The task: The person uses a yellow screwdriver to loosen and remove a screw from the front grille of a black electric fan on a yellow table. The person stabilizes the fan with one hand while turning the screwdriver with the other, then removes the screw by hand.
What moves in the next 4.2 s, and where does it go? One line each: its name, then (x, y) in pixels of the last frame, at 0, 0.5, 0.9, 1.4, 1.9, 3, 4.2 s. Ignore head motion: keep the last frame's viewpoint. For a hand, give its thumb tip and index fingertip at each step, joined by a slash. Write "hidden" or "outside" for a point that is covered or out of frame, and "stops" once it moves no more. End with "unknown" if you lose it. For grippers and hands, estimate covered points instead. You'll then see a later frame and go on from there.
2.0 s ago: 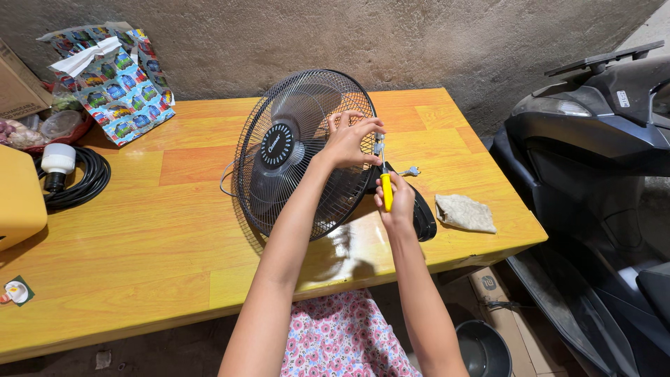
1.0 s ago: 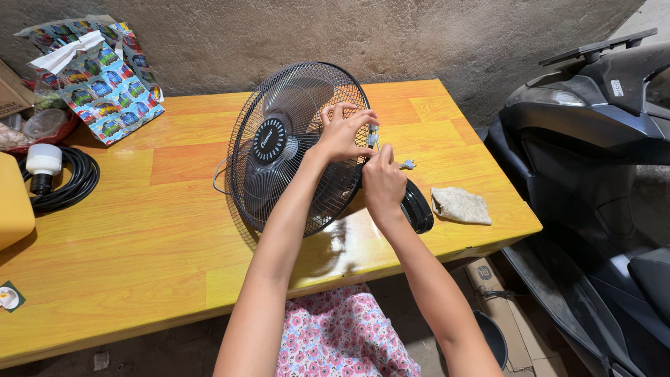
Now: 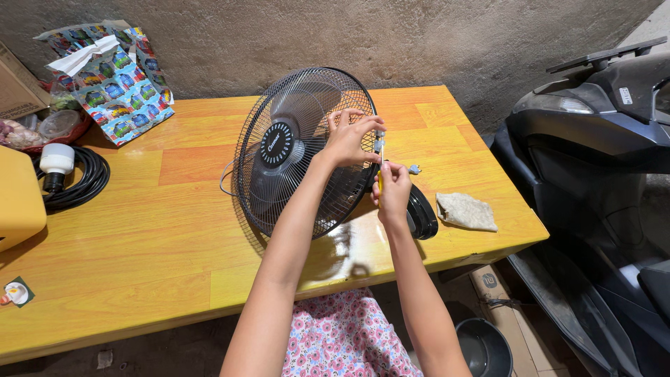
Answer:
yellow-handled screwdriver: (381, 178) (383, 160) (386, 181) (384, 175) (386, 161) (400, 154) (396, 163)
left hand: (376, 167)/(381, 132) (376, 164)/(381, 133) (379, 169)/(382, 131) (378, 167)/(381, 132) (379, 169)/(382, 131) (384, 135)/(386, 128) (385, 138)/(384, 132)
right hand: (384, 165)/(382, 167) (382, 163)/(384, 165) (383, 170)/(386, 165) (379, 170)/(385, 162) (386, 176)/(388, 165) (387, 149)/(389, 150) (388, 163)/(387, 160)

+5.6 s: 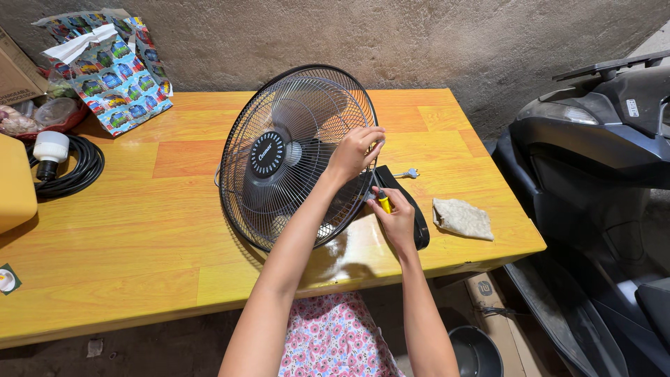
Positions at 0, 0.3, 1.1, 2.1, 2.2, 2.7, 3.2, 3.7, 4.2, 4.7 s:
yellow-handled screwdriver: (382, 198) (394, 186) (403, 177) (381, 200) (371, 219) (368, 227) (370, 242) stops
left hand: (381, 145)/(380, 139) (380, 143)/(379, 138) (371, 188)/(385, 138) (370, 191)/(387, 142) stops
right hand: (369, 201)/(375, 187) (379, 189)/(386, 174) (379, 178)/(393, 174) (386, 205)/(378, 208) (373, 220)/(375, 220) (367, 229)/(375, 223) (375, 183)/(373, 165) (372, 185)/(371, 170) (374, 189)/(371, 169) (377, 188)/(376, 171)

